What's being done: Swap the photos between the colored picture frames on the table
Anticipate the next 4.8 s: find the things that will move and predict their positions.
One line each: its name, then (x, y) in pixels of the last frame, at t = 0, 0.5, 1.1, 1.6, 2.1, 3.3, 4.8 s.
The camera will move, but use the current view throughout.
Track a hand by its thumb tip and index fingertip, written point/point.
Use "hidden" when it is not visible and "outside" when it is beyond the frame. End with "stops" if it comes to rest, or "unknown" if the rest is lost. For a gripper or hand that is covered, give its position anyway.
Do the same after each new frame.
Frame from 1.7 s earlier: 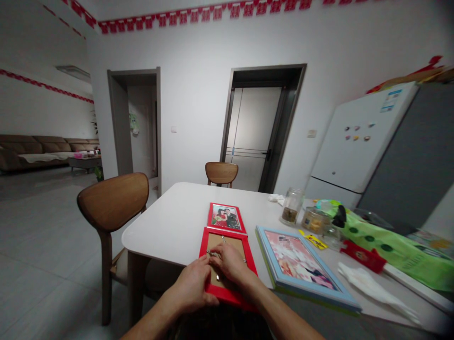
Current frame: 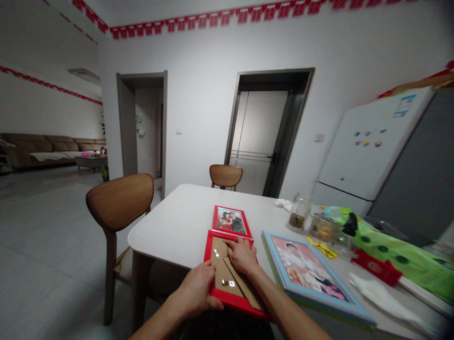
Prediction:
red picture frame: (233, 270) (235, 271) (238, 282) (234, 273) (234, 271) (236, 272) (242, 282)
brown frame backing board: (232, 268) (233, 269) (229, 259) (187, 250) stops
purple wedding photo with cream back: hidden hidden hidden (232, 269) (233, 269) (205, 259) (231, 245)
left hand: (223, 317)/(223, 281) (223, 318)/(221, 282) (214, 283)/(214, 251) (169, 265)/(178, 247) (185, 264)/(189, 244) (183, 266)/(184, 253) (222, 253)/(224, 245)
right hand: (229, 247)/(227, 241) (239, 277)/(235, 264) (233, 260)/(230, 246) (252, 269)/(251, 256) (255, 265)/(258, 247) (260, 271)/(255, 265) (243, 251)/(236, 248)

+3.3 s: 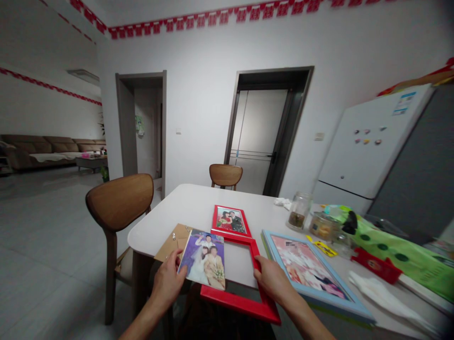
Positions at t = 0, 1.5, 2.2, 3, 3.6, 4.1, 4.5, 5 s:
red picture frame: (236, 270) (240, 280) (241, 276) (239, 273) (239, 270) stops
brown frame backing board: (175, 246) (175, 246) (175, 246) (175, 246) (175, 246) (175, 246) (184, 248) (201, 239)
purple wedding photo with cream back: (204, 258) (230, 243) (242, 267) (240, 267) (238, 266) (238, 265) (238, 264) (241, 262)
left hand: (182, 265)/(183, 252) (220, 252)/(223, 244) (224, 310)/(225, 276) (227, 307)/(231, 282) (223, 306)/(229, 286) (220, 305)/(229, 291) (167, 270)/(179, 248) (182, 250)/(192, 240)
right hand: (259, 269)/(254, 263) (242, 249)/(235, 247) (253, 256)/(244, 247) (254, 252)/(249, 246) (239, 299)/(236, 268) (238, 281)/(237, 274) (229, 272)/(226, 268) (204, 267)/(206, 239)

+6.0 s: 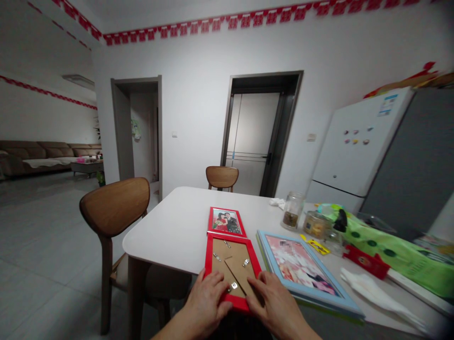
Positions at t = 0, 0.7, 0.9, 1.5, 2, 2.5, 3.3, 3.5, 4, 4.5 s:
red picture frame: (232, 268) (234, 272) (234, 272) (233, 272) (232, 268) (231, 271) (230, 274) (233, 277) (235, 240) (295, 241)
brown frame backing board: (232, 266) (233, 270) (233, 270) (232, 270) (232, 267) (230, 270) (231, 272) (232, 275) (235, 238) hidden
left hand: (231, 306)/(232, 287) (226, 313)/(224, 278) (227, 311)/(224, 278) (228, 314)/(223, 281) (228, 310)/(225, 283) (229, 313)/(225, 289) (228, 323)/(222, 296) (233, 330)/(231, 291) (230, 268)/(233, 253) (277, 251)/(264, 229)
right hand: (249, 293)/(246, 281) (250, 266)/(248, 268) (248, 267)/(244, 265) (244, 276)/(236, 273) (233, 301)/(228, 301) (219, 258)/(215, 263) (228, 242)/(230, 245) (230, 239)/(230, 244) (258, 253)/(253, 255) (316, 252)/(309, 252)

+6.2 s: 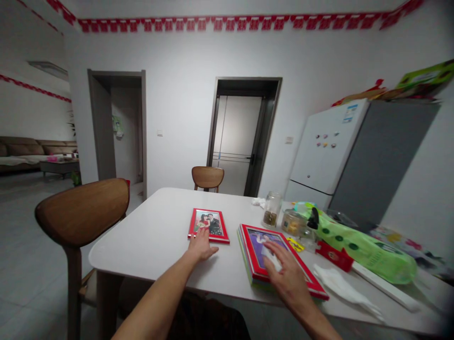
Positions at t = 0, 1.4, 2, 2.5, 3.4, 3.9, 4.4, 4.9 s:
red picture frame: (209, 225) (198, 264) (201, 272) (202, 274) (202, 275) (203, 278) (203, 274) (206, 282)
brown frame backing board: hidden (198, 261) (200, 270) (202, 271) (204, 271) (206, 275) (203, 272) (204, 264)
left hand: (218, 248)/(211, 229) (172, 268)/(173, 254) (177, 306)/(180, 279) (187, 312)/(185, 298) (189, 314)/(187, 296) (189, 315)/(184, 301) (189, 313)/(185, 299) (189, 293)/(187, 265)
right hand: (265, 257)/(261, 244) (206, 267)/(204, 258) (203, 287)/(200, 271) (194, 280)/(190, 280) (200, 248)/(201, 247) (225, 270)/(216, 266) (210, 282)/(210, 273) (212, 272)/(210, 257)

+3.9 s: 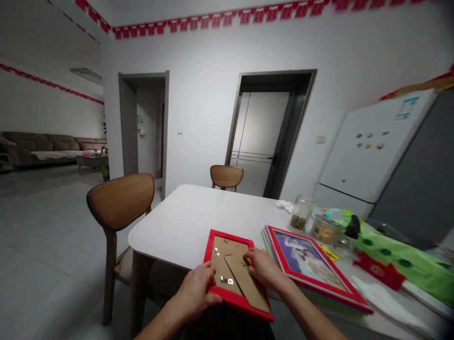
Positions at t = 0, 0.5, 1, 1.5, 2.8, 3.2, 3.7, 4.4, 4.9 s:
brown frame backing board: (233, 268) (232, 265) (235, 257) (190, 248) (183, 252) stops
photo of couple in red dress and dark suit: hidden hidden hidden (232, 264) (203, 248) (205, 258) (206, 257) (200, 224) (244, 264)
left hand: (222, 300)/(217, 288) (222, 299)/(217, 286) (221, 281)/(217, 256) (173, 251)/(175, 241) (193, 252)/(193, 235) (188, 266)/(186, 251) (198, 284)/(209, 265) (189, 232)/(193, 230) (215, 278)/(210, 254)
right hand: (253, 267)/(243, 262) (239, 275)/(239, 267) (242, 265)/(239, 252) (251, 273)/(250, 260) (258, 269)/(259, 254) (259, 273)/(257, 263) (259, 274)/(257, 264) (241, 263)/(238, 252) (256, 259)/(249, 248)

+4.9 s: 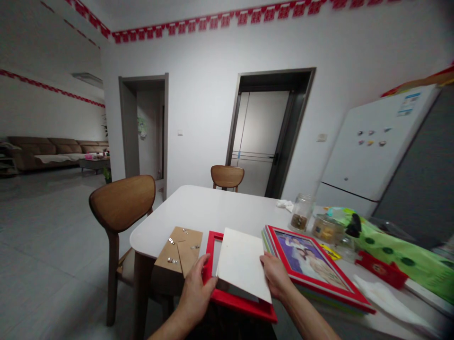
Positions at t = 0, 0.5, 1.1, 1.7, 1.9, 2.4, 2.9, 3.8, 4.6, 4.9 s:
red picture frame: (233, 269) (236, 269) (232, 265) (233, 267) (233, 267) (233, 267) (229, 262) (227, 260) (227, 264) (230, 267)
brown frame backing board: (181, 250) (181, 250) (181, 250) (184, 240) (201, 235) (237, 265) (230, 261) (226, 258) (227, 262) (229, 264)
photo of couple in red dress and dark suit: (243, 263) (236, 263) (231, 264) (229, 263) (229, 263) hidden hidden hidden hidden hidden
left hand: (214, 277)/(210, 254) (218, 303)/(223, 287) (218, 303)/(222, 288) (172, 253)/(179, 246) (187, 243)/(195, 237) (240, 289)/(245, 285) (229, 301)/(229, 281) (221, 294)/(220, 276) (219, 295)/(218, 273) (222, 300)/(224, 280)
right hand: (255, 258)/(249, 248) (251, 254)/(241, 248) (243, 257)/(248, 254) (214, 261)/(211, 253) (222, 247)/(221, 232) (252, 281)/(250, 268) (241, 281)/(235, 274) (231, 304)/(221, 281) (239, 261)/(238, 260) (217, 257)/(213, 259)

